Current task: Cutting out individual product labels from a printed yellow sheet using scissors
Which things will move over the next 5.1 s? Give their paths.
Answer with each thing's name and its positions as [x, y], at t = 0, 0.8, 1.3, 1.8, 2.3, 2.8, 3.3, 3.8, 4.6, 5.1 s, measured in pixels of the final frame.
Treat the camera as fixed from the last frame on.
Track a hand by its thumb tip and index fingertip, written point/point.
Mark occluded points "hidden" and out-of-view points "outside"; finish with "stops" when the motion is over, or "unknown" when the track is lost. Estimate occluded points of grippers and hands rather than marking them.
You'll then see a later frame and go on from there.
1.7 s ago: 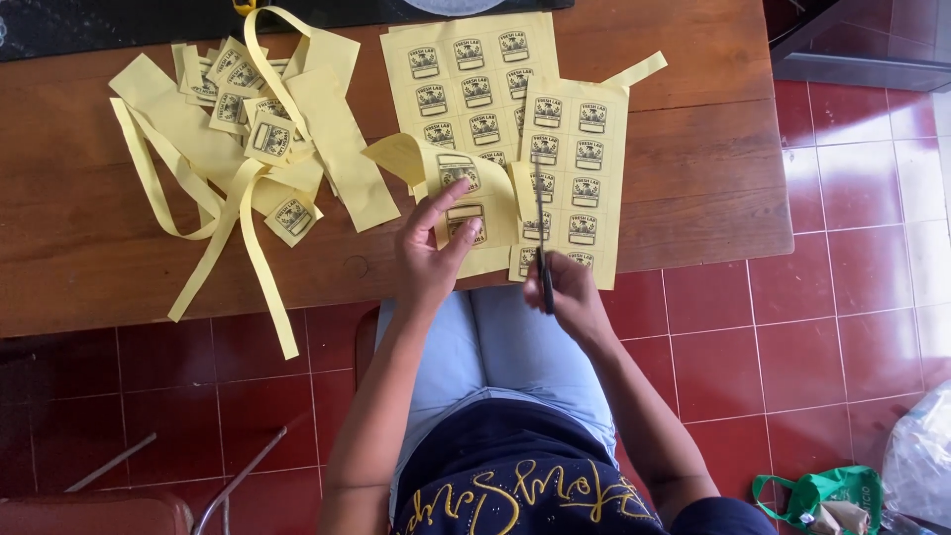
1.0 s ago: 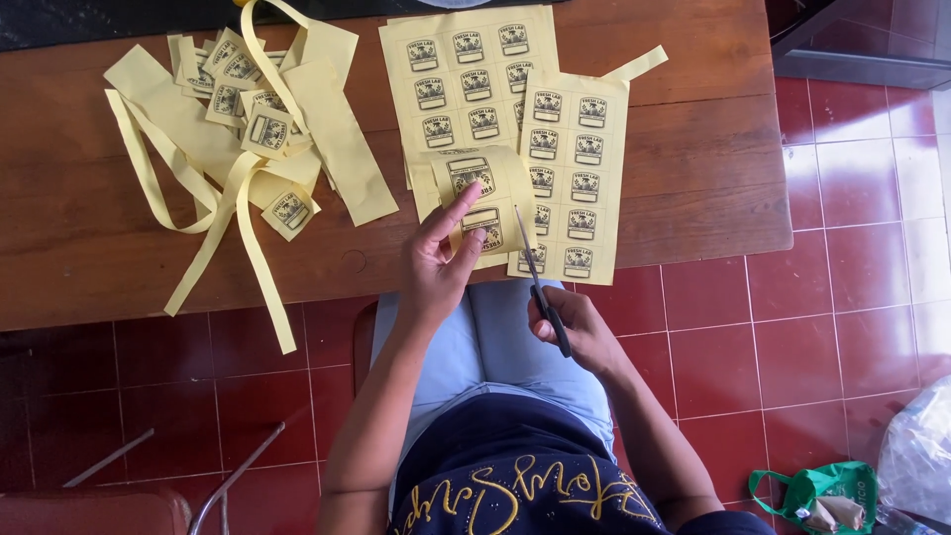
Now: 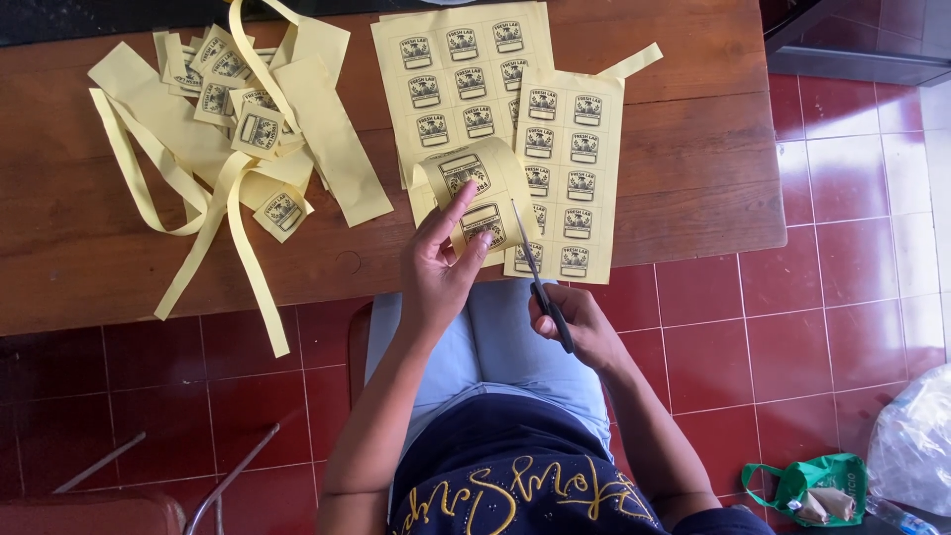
left hand: [486, 236]/[469, 181] [488, 236]/[463, 176] [490, 237]/[462, 174] [492, 240]/[466, 174] [493, 240]/[466, 172] [497, 245]/[473, 179] [500, 248]/[477, 181] [489, 221]/[458, 154] stops

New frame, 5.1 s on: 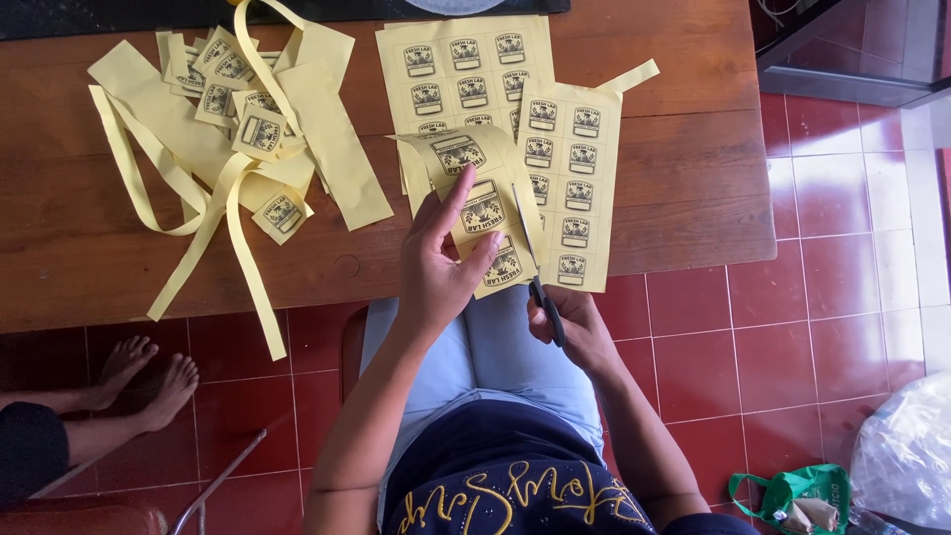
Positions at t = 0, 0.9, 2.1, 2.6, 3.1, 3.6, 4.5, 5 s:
black-handled scissors: [536, 273] [535, 265] [537, 257] [538, 251] [531, 272] [540, 265] stops
single-column strip of yellow labels: [474, 193] [474, 193] [482, 192] [486, 191] [475, 206] [484, 204] stops
left hand: [495, 233]/[467, 164] [496, 235]/[470, 165] [503, 244]/[483, 175] [506, 248]/[487, 177] [492, 222]/[472, 162] [506, 236]/[495, 169] [508, 238]/[497, 171] [513, 241]/[504, 173]
right hand: [525, 313]/[532, 329] [525, 301]/[529, 323] [528, 292]/[531, 317] [527, 287]/[533, 312] [518, 313]/[530, 327] [523, 306]/[508, 304] [529, 306]/[524, 313] [521, 299]/[514, 307]

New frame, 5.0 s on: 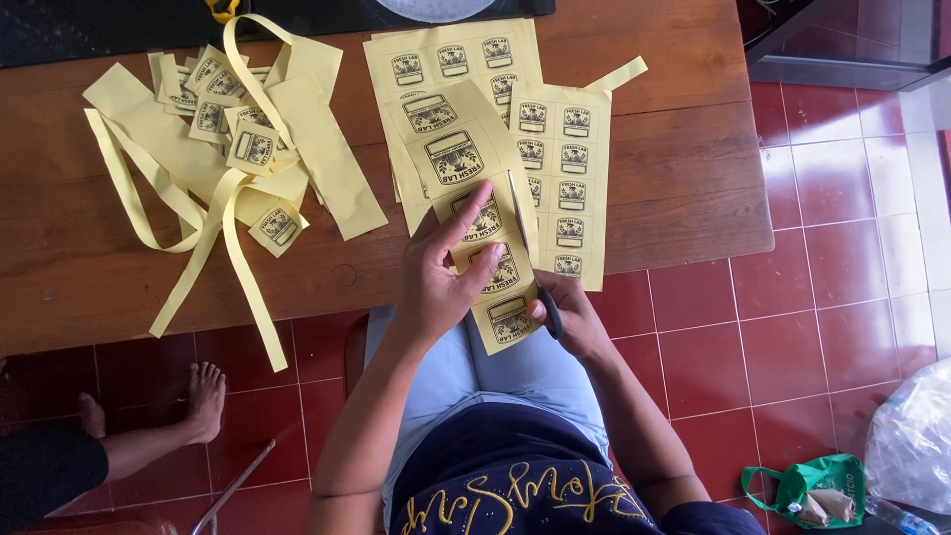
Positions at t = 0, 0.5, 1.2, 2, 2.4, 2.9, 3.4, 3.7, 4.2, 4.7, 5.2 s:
black-handled scissors: [532, 262] [530, 259] [532, 251] [532, 245] [531, 242] [533, 242] [532, 240] [526, 251] [520, 258] [520, 254] [517, 250]
left hand: [502, 246]/[489, 179] [503, 246]/[493, 180] [507, 250]/[497, 185] [508, 253]/[500, 189] [508, 254]/[504, 192] [509, 256]/[507, 194] [507, 254]/[506, 189] [494, 238]/[487, 177] [491, 224]/[483, 177] [492, 225]/[484, 173] [491, 221]/[472, 157]
right hand: [513, 303]/[507, 311] [513, 298]/[512, 309] [516, 293]/[512, 303] [513, 282]/[505, 295] [512, 280]/[511, 293] [516, 283]/[518, 292] [510, 276]/[509, 293] [503, 288]/[505, 300] [502, 300]/[498, 298] [505, 297]/[491, 293] [504, 296]/[507, 301]

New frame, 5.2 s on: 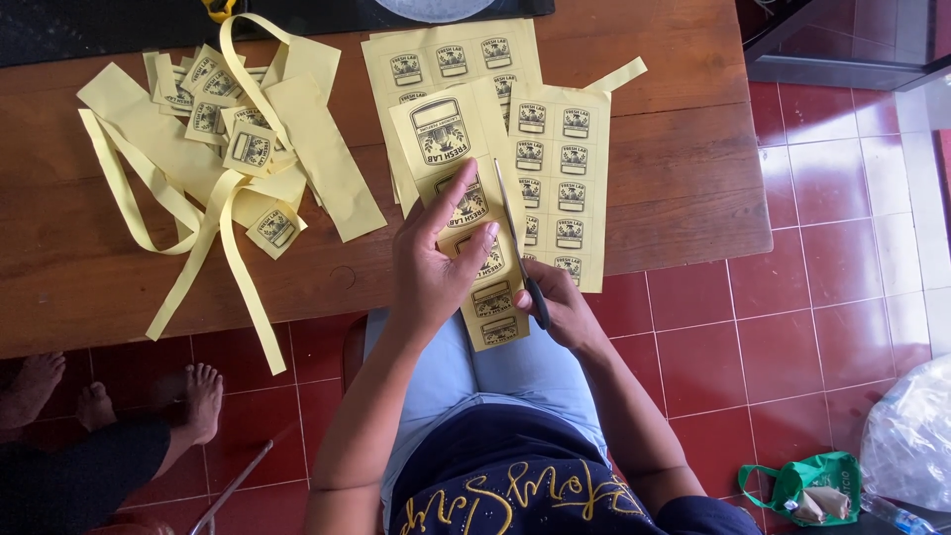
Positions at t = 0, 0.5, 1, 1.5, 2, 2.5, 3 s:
black-handled scissors: [517, 251] [516, 246] [514, 240] [516, 239] [519, 237] [520, 231] [521, 228]
right hand: [505, 297]/[507, 303] [499, 287]/[501, 299] [501, 285]/[501, 297] [506, 282]/[506, 291] [505, 276]/[497, 286] [503, 268]/[495, 282] [507, 265]/[500, 278]

